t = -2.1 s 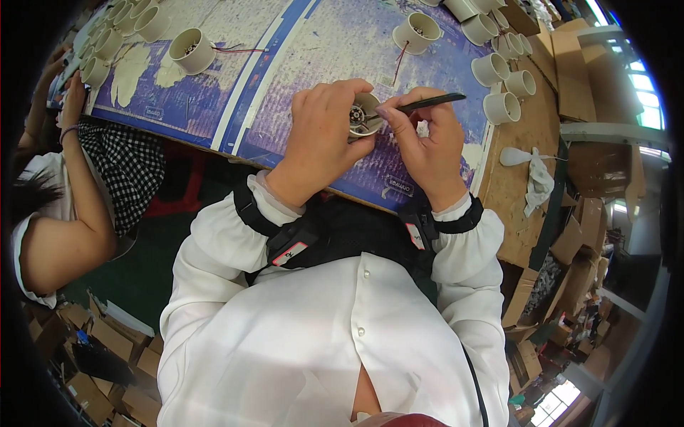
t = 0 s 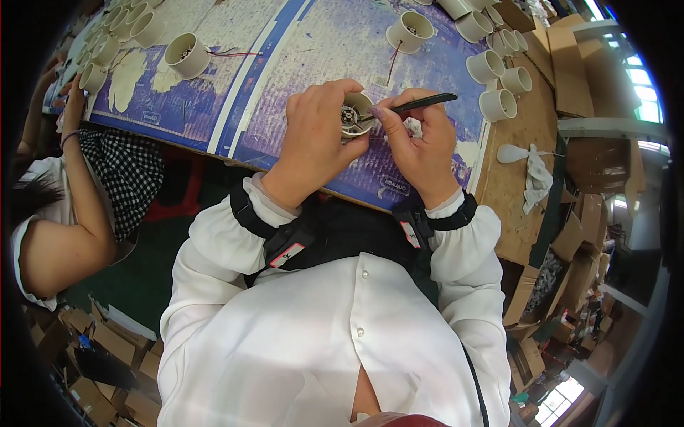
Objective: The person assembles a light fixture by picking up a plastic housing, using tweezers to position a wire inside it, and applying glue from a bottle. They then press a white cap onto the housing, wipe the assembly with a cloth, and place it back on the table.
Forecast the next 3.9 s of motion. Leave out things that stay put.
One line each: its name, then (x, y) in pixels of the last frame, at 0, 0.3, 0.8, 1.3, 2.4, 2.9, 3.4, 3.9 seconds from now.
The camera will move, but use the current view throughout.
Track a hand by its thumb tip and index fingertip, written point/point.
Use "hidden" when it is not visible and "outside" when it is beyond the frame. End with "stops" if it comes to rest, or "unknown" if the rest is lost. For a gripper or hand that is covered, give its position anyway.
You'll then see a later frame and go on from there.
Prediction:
cream plastic housing with wires: hidden (357, 114) (358, 114) (359, 115) (356, 114) (356, 114) (325, 97) (306, 93)
black tweezers: (410, 105) (406, 104) (406, 107) (407, 107) (405, 107) (413, 108) (435, 141) (437, 143)
right hand: (378, 111)/(391, 101) (376, 110)/(388, 102) (376, 111)/(387, 104) (374, 114)/(383, 103) (370, 116)/(381, 105) (384, 112)/(392, 100) (451, 154)/(456, 149) (506, 149)/(519, 152)

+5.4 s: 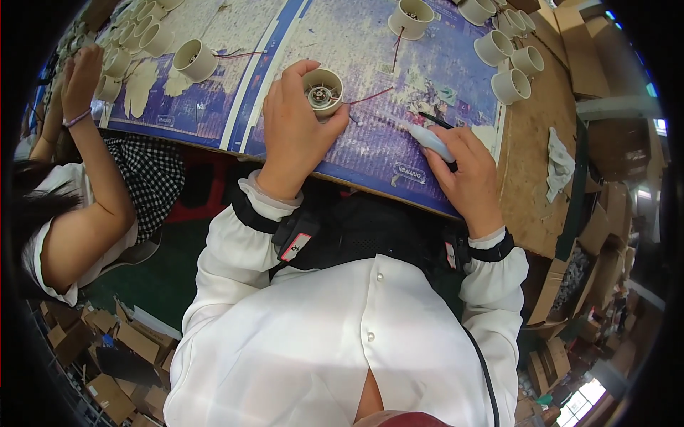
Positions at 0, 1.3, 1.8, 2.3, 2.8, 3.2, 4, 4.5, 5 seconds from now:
cream plastic housing with wires: (322, 92) (326, 93) (322, 93) (322, 93) (322, 94) (314, 93) (312, 92) (334, 101) (337, 102)
small white glue bottle: (430, 140) (423, 151) (421, 149) (420, 151) (427, 144) (428, 145) (419, 147) (420, 146) (427, 147)
left hand: (341, 107)/(314, 67) (342, 109)/(317, 67) (341, 108)/(315, 67) (341, 108)/(314, 67) (341, 109)/(314, 68) (338, 107)/(307, 67) (337, 108)/(307, 67) (345, 114)/(325, 73) (346, 117)/(329, 74)
right hand: (431, 150)/(434, 130) (427, 160)/(429, 138) (424, 158)/(426, 138) (423, 161)/(425, 140) (430, 155)/(429, 129) (433, 160)/(432, 130) (426, 163)/(422, 131) (433, 162)/(426, 128) (443, 164)/(434, 130)

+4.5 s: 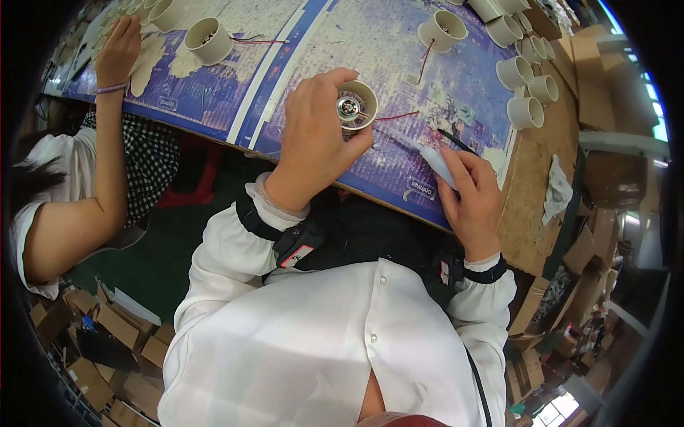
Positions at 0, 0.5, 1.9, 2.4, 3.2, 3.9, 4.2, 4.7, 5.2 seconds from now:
small white glue bottle: (436, 163) (445, 167) (435, 166) (441, 172) (444, 171) (459, 168) (457, 159) (437, 134) (442, 156)
left hand: (363, 120)/(352, 76) (364, 122)/(355, 77) (366, 126)/(356, 77) (368, 127)/(354, 76) (368, 126)/(357, 77) (365, 121)/(348, 72) (364, 117)/(347, 68) (367, 105)/(345, 56) (472, 88)/(479, 83)
right hand: (442, 178)/(442, 146) (452, 181)/(451, 149) (442, 183)/(445, 151) (441, 188)/(447, 156) (444, 190)/(452, 160) (461, 186)/(472, 152) (467, 171)/(458, 140) (460, 139)/(432, 115) (456, 140)/(425, 129)

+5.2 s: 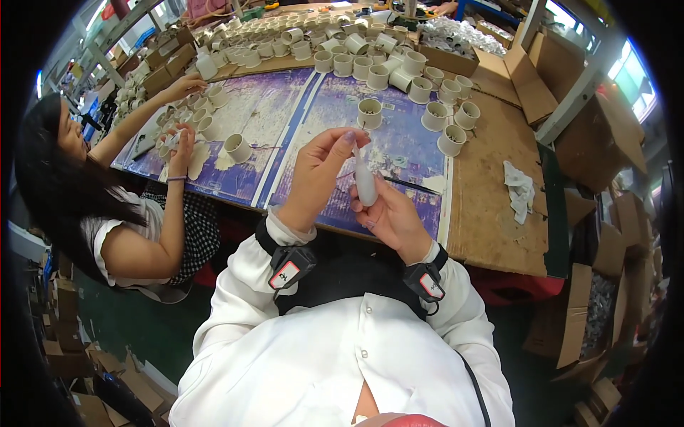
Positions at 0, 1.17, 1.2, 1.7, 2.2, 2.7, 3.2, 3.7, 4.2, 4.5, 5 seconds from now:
small white glue bottle: (364, 184) (361, 214) (359, 213) (367, 219) (380, 224) (377, 226) hidden hidden hidden hidden hidden
white wiping cloth: (518, 190) (518, 190) (518, 190) (512, 178) (414, 180) (400, 176) (400, 177) (414, 184) (403, 182) stops
left hand: (346, 136)/(361, 132) (373, 172)/(388, 172) (371, 172)/(386, 172) (384, 183)/(396, 185) (400, 182)/(411, 188) (405, 188)/(412, 194) (410, 198)/(412, 200) (403, 195)/(404, 197) (404, 201)/(405, 205) (395, 200)/(393, 200) (401, 203)/(403, 199)
right hand: (381, 175)/(356, 175) (405, 161)/(397, 155) (406, 163)/(398, 158) (520, 184)/(519, 173) (448, 175)/(443, 174) (428, 187)/(423, 182) (426, 190)/(433, 183) (435, 187)/(434, 180) (418, 195)/(421, 179) (436, 186)/(431, 173) (425, 198)/(419, 188)

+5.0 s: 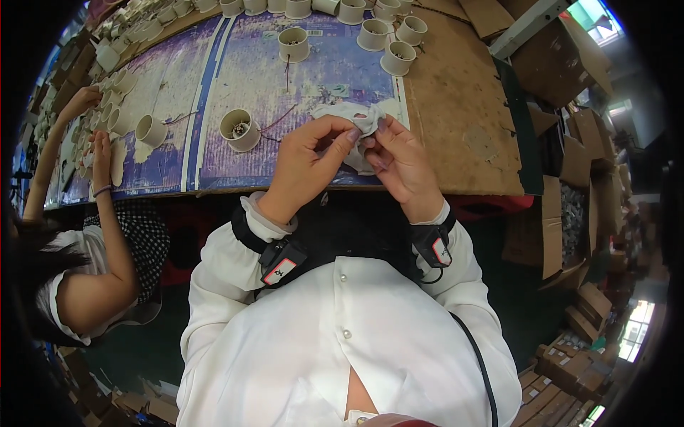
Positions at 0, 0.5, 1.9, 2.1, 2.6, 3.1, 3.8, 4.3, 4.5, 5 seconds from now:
small white glue bottle: hidden hidden (311, 142) (300, 169) hidden hidden hidden hidden hidden hidden
white wiping cloth: (355, 117) (353, 116) (366, 139) (456, 101) (488, 98) stops
left hand: (353, 138)/(354, 133) (353, 141)/(355, 131) (339, 135)/(340, 129) (322, 118)/(330, 116) (343, 124)/(345, 120) (348, 135)/(351, 126) (343, 140)/(343, 138) (346, 136)/(350, 134) (348, 137)/(353, 137) (343, 137)/(347, 136)
right hand: (381, 127)/(371, 116) (374, 127)/(371, 110) (396, 120)/(392, 97) (497, 82)/(502, 75) (382, 110)/(383, 97) (371, 114)/(371, 103) (383, 99)/(379, 96) (362, 123)/(349, 109) (364, 125)/(351, 111) (367, 123)/(355, 111)

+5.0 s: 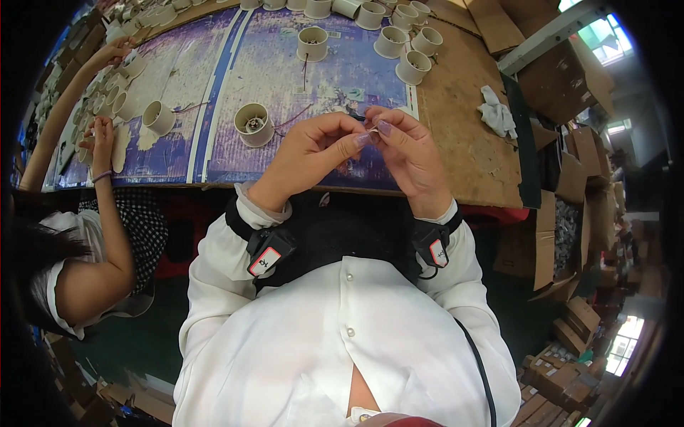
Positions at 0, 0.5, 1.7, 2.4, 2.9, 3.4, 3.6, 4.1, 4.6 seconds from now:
small white glue bottle: hidden (322, 185) (311, 177) (312, 181) (303, 175) (322, 155) (329, 141) (376, 134) (384, 135)
left hand: (361, 141)/(363, 140) (363, 140)/(367, 147) (355, 139)/(358, 144) (355, 136)/(359, 146) (349, 132)/(352, 139) (312, 87)/(333, 95) (312, 86)/(333, 81) (253, 123)/(225, 81) (274, 147)/(253, 110)
right hand: (385, 129)/(374, 117) (389, 121)/(378, 114) (392, 111)/(382, 110) (372, 125)/(370, 121) (415, 97)/(410, 96) (334, 154)/(328, 128) (326, 157)/(326, 122) (385, 127)/(368, 114) (373, 147)/(370, 117)

